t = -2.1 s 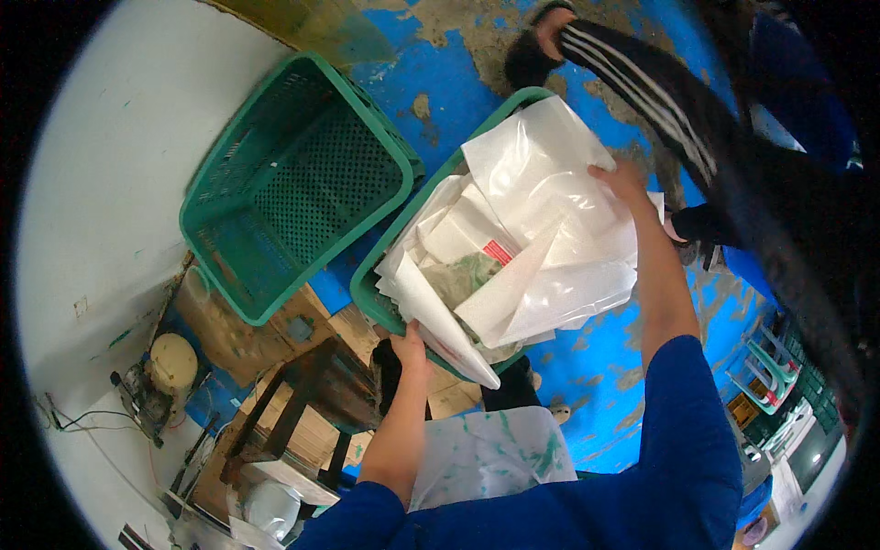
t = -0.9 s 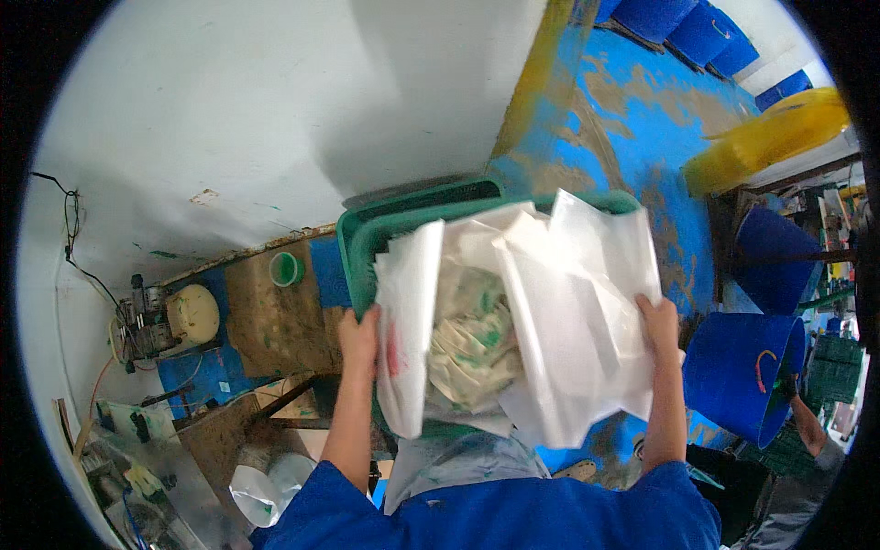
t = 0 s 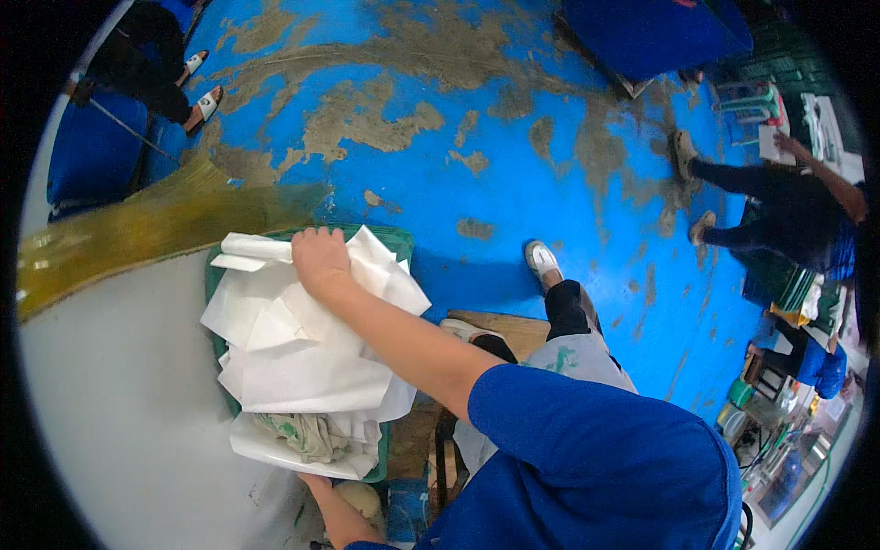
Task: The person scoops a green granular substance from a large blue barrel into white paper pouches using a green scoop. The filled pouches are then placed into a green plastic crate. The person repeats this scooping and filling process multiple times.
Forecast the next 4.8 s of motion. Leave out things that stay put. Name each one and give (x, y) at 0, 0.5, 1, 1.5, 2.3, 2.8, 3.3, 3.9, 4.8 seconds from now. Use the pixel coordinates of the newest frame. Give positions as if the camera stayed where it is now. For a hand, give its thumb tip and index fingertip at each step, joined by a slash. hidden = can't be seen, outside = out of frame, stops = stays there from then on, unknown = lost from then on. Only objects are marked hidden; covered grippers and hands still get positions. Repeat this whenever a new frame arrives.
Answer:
green crate of empty white pouches: (311, 351) (335, 360) (335, 360) (335, 360) (335, 360) (335, 360) (335, 360) (335, 360) hidden
green-stained beige rag: (303, 434) (310, 442) (321, 416) outside outside (285, 483) (278, 449) (278, 449) hidden
empty white pouch with red label: (300, 454) outside outside outside outside outside outside (307, 384) hidden
left hand: (300, 447)/(304, 441) (302, 450)/(286, 454) (349, 455)/(339, 454) outside outside (286, 549)/outside (264, 443)/(260, 418) (264, 393)/(240, 410) (571, 92)/(554, 85)
right hand: (305, 257)/(307, 243) (279, 369)/(257, 299) (366, 390)/(328, 358) (340, 451)/(321, 424) (292, 496)/(271, 484) (237, 471)/(171, 430) (226, 511)/(137, 464) (645, 285)/(649, 290) (749, 207)/(745, 211)

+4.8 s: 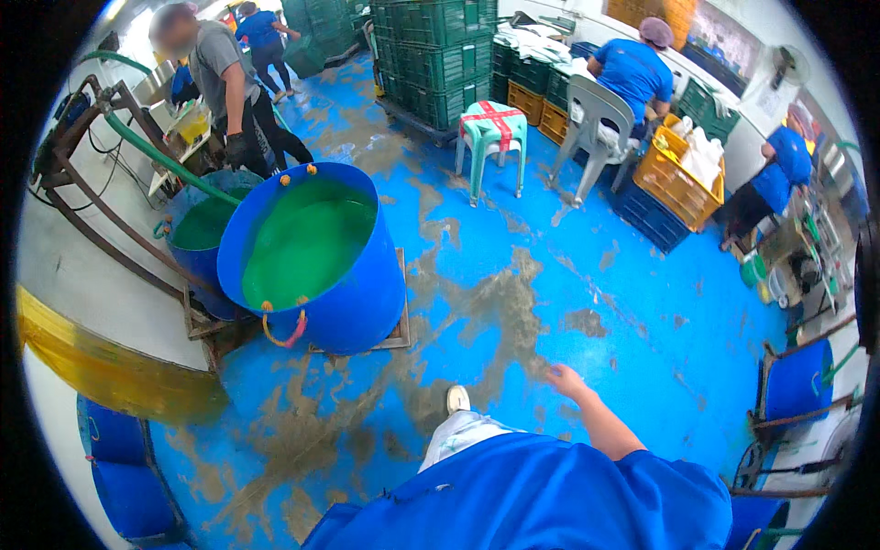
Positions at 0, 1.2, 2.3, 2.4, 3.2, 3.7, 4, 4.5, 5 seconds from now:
left hand: (359, 490)/(351, 491) (363, 123)/(356, 126) (292, 108)/(290, 113) (286, 86)/(284, 90) (304, 68)/(302, 70) (356, 20)/(355, 21) (341, 40)/(339, 42) (355, 28)/(354, 30) (361, 27)/(359, 29)
right hand: (546, 374)/(550, 370) (477, 136)/(482, 142) (355, 75)/(358, 79) (355, 73)/(358, 76) (381, 51)/(384, 53) (397, 48)/(398, 50) (408, 21)/(410, 25) (411, 17)/(414, 18) (420, 6)/(421, 8)

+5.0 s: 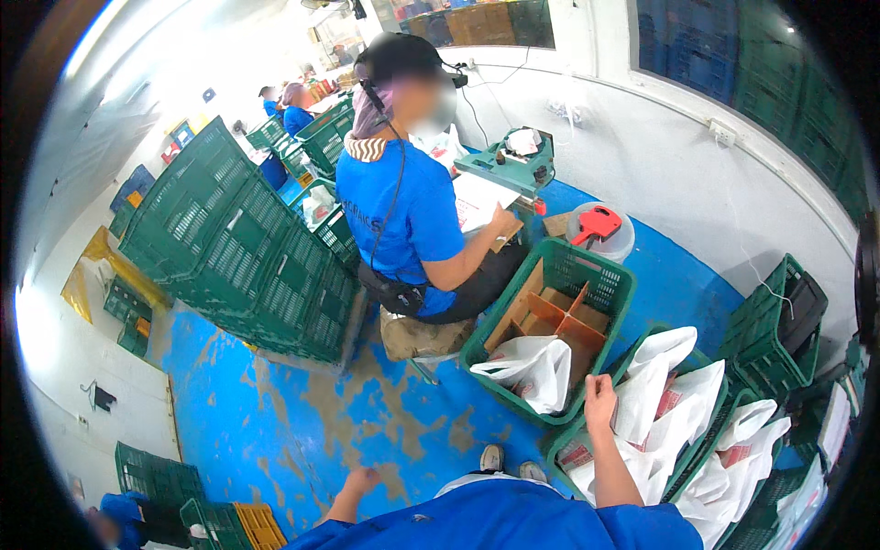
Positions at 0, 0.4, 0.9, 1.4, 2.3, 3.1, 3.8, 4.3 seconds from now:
left hand: (381, 478)/(376, 476) (397, 537)/(394, 534) outside outside outside outside outside outside
right hand: (590, 378)/(593, 387) (580, 428)/(592, 413) (578, 445)/(598, 410) (559, 439)/(570, 435) (535, 473)/(540, 465) (534, 475)/(544, 473) (530, 450)/(536, 446) (532, 453)/(541, 453)

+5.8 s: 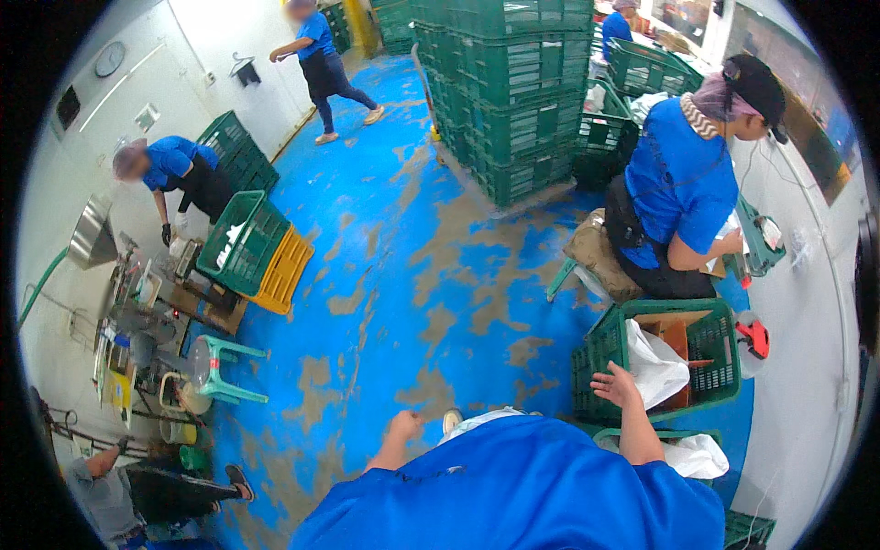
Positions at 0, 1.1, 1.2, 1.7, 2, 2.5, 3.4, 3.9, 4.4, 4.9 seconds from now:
left hand: (423, 421)/(419, 421) (421, 407)/(416, 408) (419, 403)/(414, 401) (438, 380)/(435, 379) (416, 409)/(412, 408) (388, 455)/(386, 455) (433, 395)/(429, 394) (449, 378)/(445, 379) (410, 406)/(406, 406) (389, 435)/(387, 432)
right hand: (607, 368)/(608, 368) (589, 400)/(593, 404) (590, 397)/(592, 400) (595, 391)/(593, 396) (575, 413)/(575, 419) (549, 414)/(550, 414) (583, 405)/(586, 409) (612, 406)/(612, 407) (592, 405)/(593, 410) (570, 409)/(568, 415)

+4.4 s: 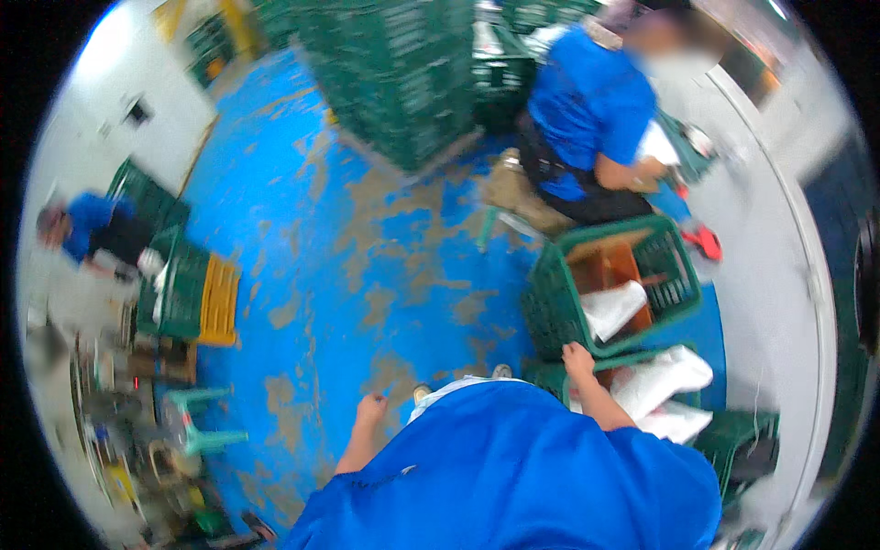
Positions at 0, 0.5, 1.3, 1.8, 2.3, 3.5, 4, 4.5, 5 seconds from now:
green crate with cardboard dividers: (616, 286) (616, 286) (616, 286) (616, 286) (616, 286) (616, 286) (616, 286) (650, 270) (624, 283)
left hand: (386, 401)/(383, 402) (376, 437)/(374, 434) (375, 429)/(372, 426) (389, 397)/(384, 398) (380, 389)/(377, 389) (337, 501)/(340, 499) (351, 394)/(349, 396) (463, 322)/(458, 323) (575, 289)/(564, 288)
right hand: (565, 347)/(568, 351) (544, 357)/(545, 363) (543, 368)/(543, 371) (552, 342)/(555, 342) (546, 358)/(549, 361) (403, 403)/(407, 399) (512, 353)/(516, 354) (640, 316)/(649, 310) (592, 286)/(595, 280)

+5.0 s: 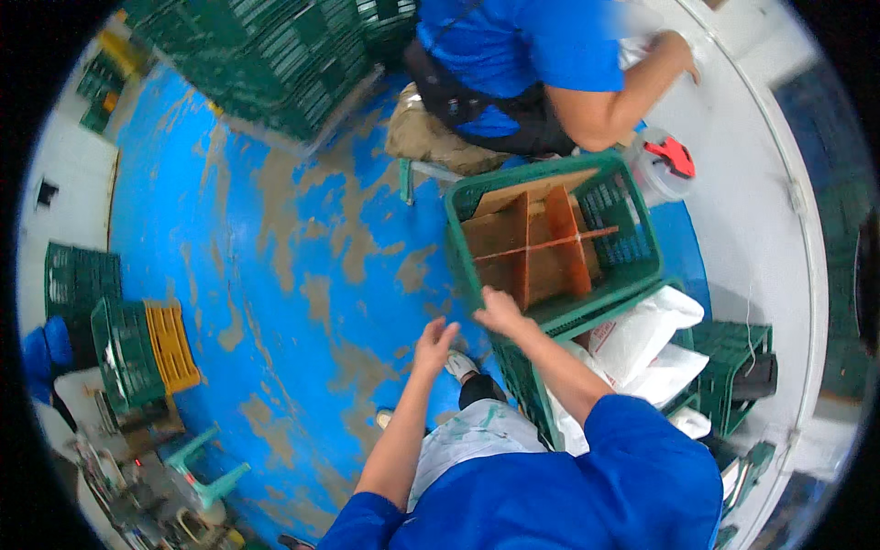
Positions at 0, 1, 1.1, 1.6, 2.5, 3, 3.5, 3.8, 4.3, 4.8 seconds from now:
green crate with cardboard dividers: (550, 245) (326, 470) (331, 505) outside outside outside outside outside outside outside
left hand: (447, 333)/(436, 327) outside outside outside outside outside outside outside outside outside
right hand: (479, 314)/(484, 300) (295, 477)/(283, 471) (294, 514)/(285, 507) outside outside outside outside outside outside outside

